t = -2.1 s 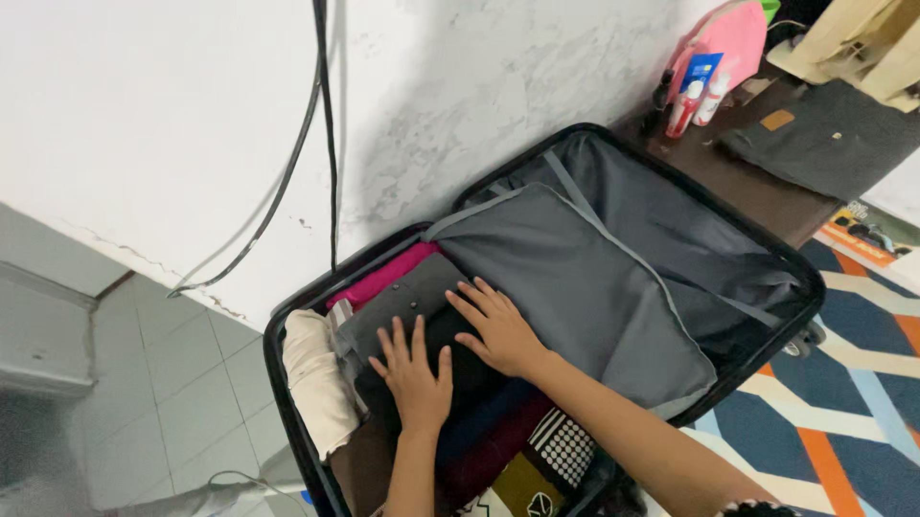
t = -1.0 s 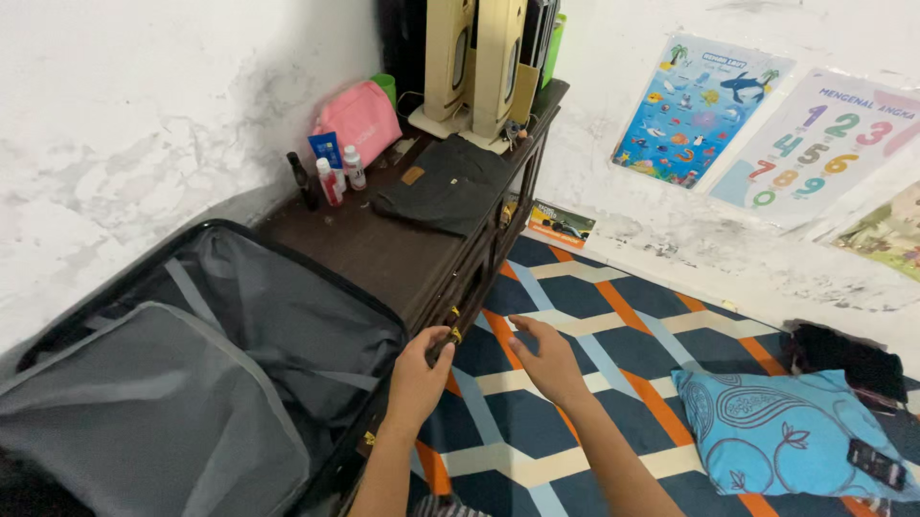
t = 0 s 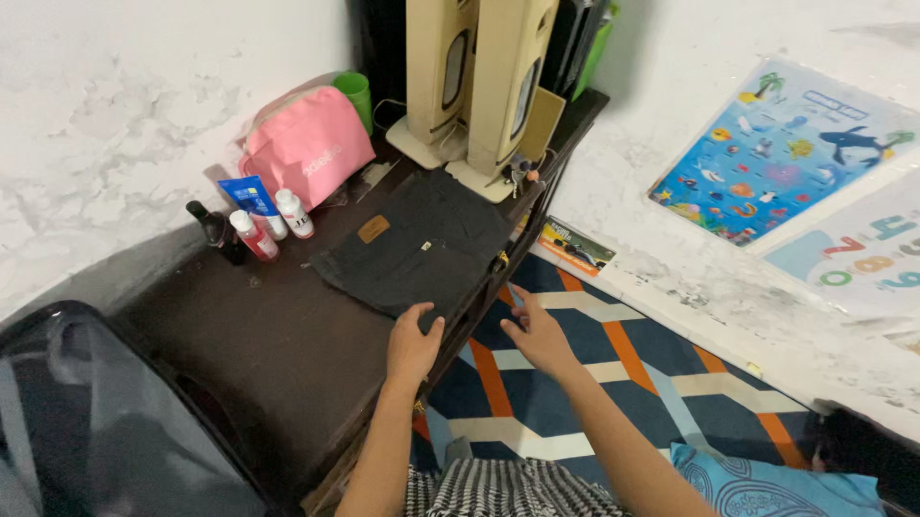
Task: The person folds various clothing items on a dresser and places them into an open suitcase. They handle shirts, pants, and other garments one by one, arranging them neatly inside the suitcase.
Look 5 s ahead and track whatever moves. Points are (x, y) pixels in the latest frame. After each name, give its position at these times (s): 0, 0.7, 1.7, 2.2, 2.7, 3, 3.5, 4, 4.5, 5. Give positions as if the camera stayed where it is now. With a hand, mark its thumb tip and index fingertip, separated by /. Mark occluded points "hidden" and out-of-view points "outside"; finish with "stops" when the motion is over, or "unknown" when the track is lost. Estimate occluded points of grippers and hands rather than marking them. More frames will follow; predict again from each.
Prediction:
dark gray jeans: (417, 247) (418, 250) (374, 248) (358, 269) (359, 273) (356, 286) (353, 270) (335, 253) (324, 261) (345, 275)
left hand: (439, 317)/(428, 304) (416, 282)/(376, 282) (309, 270)/(331, 270) (325, 314)/(270, 308) (369, 304)/(356, 306) (356, 305)/(346, 314) (363, 301)/(341, 268) (317, 259)/(301, 252) (277, 273)/(232, 302) (281, 287)/(273, 324)
right hand: (505, 324)/(516, 287) (483, 233)/(491, 239) (388, 315)/(369, 294) (415, 297)/(386, 293) (390, 279)/(382, 262) (415, 285)/(374, 269) (391, 267)/(377, 268) (386, 266)/(346, 227) (368, 240)/(362, 210) (366, 210)/(375, 208)

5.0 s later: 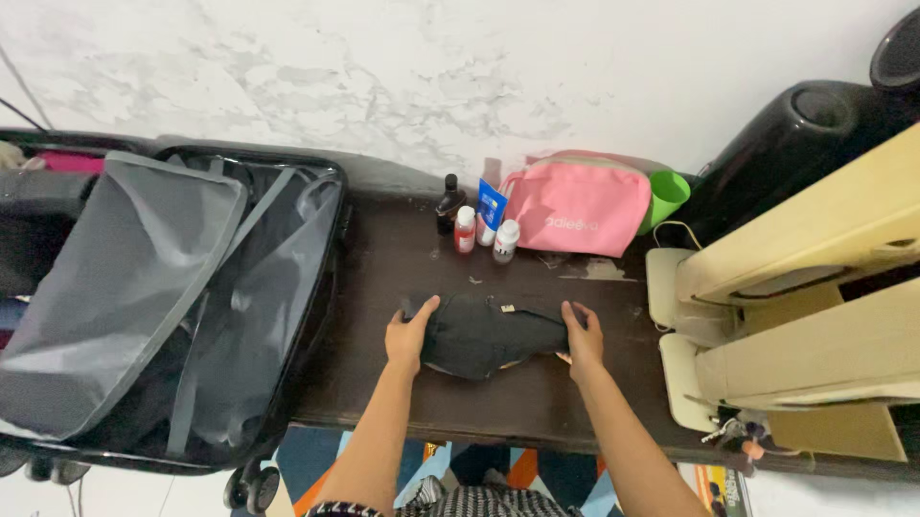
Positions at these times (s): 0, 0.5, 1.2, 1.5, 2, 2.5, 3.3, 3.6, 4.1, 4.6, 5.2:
dark gray jeans: (489, 333) (428, 311) (181, 359) (110, 384) (103, 335) (150, 293) (181, 305) (183, 316) (189, 317) (153, 314) (121, 317)
gray fabric suitcase divider flap: (122, 287) (122, 287) (122, 287) (122, 287) (122, 287) (122, 287) (122, 287) (122, 287) (122, 287) (148, 258) (117, 278)
left hand: (436, 300)/(410, 308) (291, 323)/(284, 323) outside outside outside outside outside outside outside outside (9, 300)/(20, 245)
right hand: (564, 304)/(574, 304) (477, 276)/(486, 269) outside outside outside outside outside outside outside (127, 297)/(175, 306) (107, 300)/(135, 311)

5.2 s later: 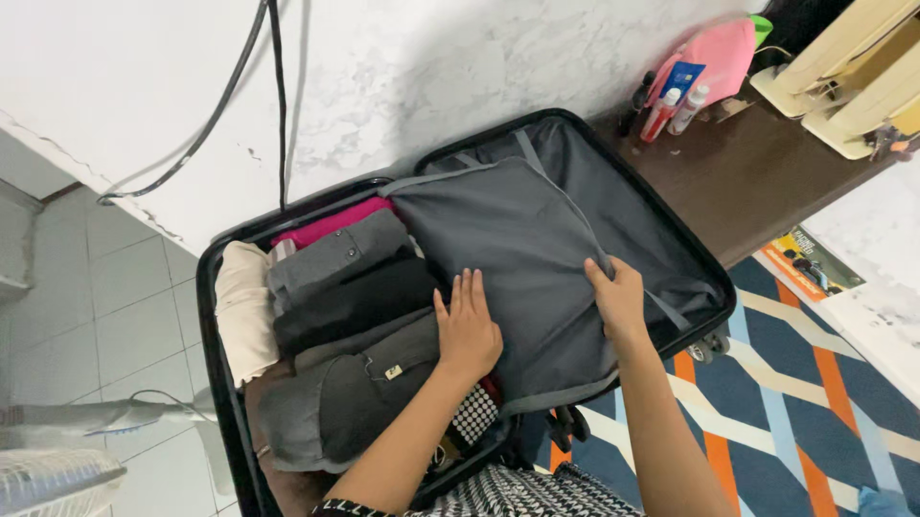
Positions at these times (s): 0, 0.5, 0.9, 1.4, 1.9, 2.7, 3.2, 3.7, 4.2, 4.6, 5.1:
gray fabric suitcase divider flap: (517, 273) (517, 275) (462, 306) (375, 318) (368, 325) (365, 320) (351, 334) (328, 350) (340, 347) (345, 356) (350, 344)
left hand: (490, 322)/(473, 273) (490, 320)/(469, 273) (459, 288)/(445, 260) (240, 328)/(286, 317) (276, 355)/(284, 355) (271, 349)/(292, 356) (247, 366)/(235, 370) (392, 444)/(387, 436) (376, 466)/(369, 435) (435, 464)/(422, 408) (434, 466)/(415, 406)
right hand: (587, 261)/(586, 268) (598, 226)/(591, 235) (457, 248)/(449, 256) (241, 399)/(237, 364) (264, 450)/(259, 418) (262, 495)/(219, 452) (353, 439)/(351, 430) (409, 424)/(414, 414) (443, 433)/(442, 427) (458, 464)/(457, 455) (488, 416)/(503, 388)

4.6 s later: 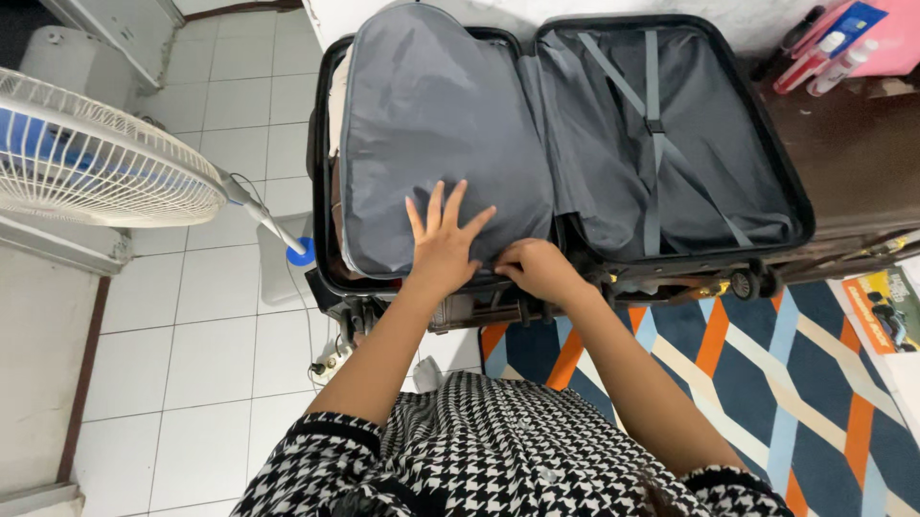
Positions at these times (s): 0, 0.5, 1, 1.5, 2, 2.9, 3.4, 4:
gray fabric suitcase divider flap: (438, 144) (441, 146) (450, 144) (449, 136) (445, 117) (437, 128) stops
left hand: (479, 263)/(488, 208) (475, 269)/(480, 210) (468, 252)/(459, 201) (453, 241)/(440, 185) (401, 210)/(383, 166) (308, 223)/(326, 214) (362, 268)/(329, 224) (367, 254)/(334, 223)
right hand: (498, 270)/(499, 266) (530, 261)/(552, 243) (544, 257)/(550, 243) (548, 259)/(545, 254) (473, 256)/(473, 252) (352, 245)/(345, 241) (345, 253)/(352, 243) (350, 246)/(350, 234)

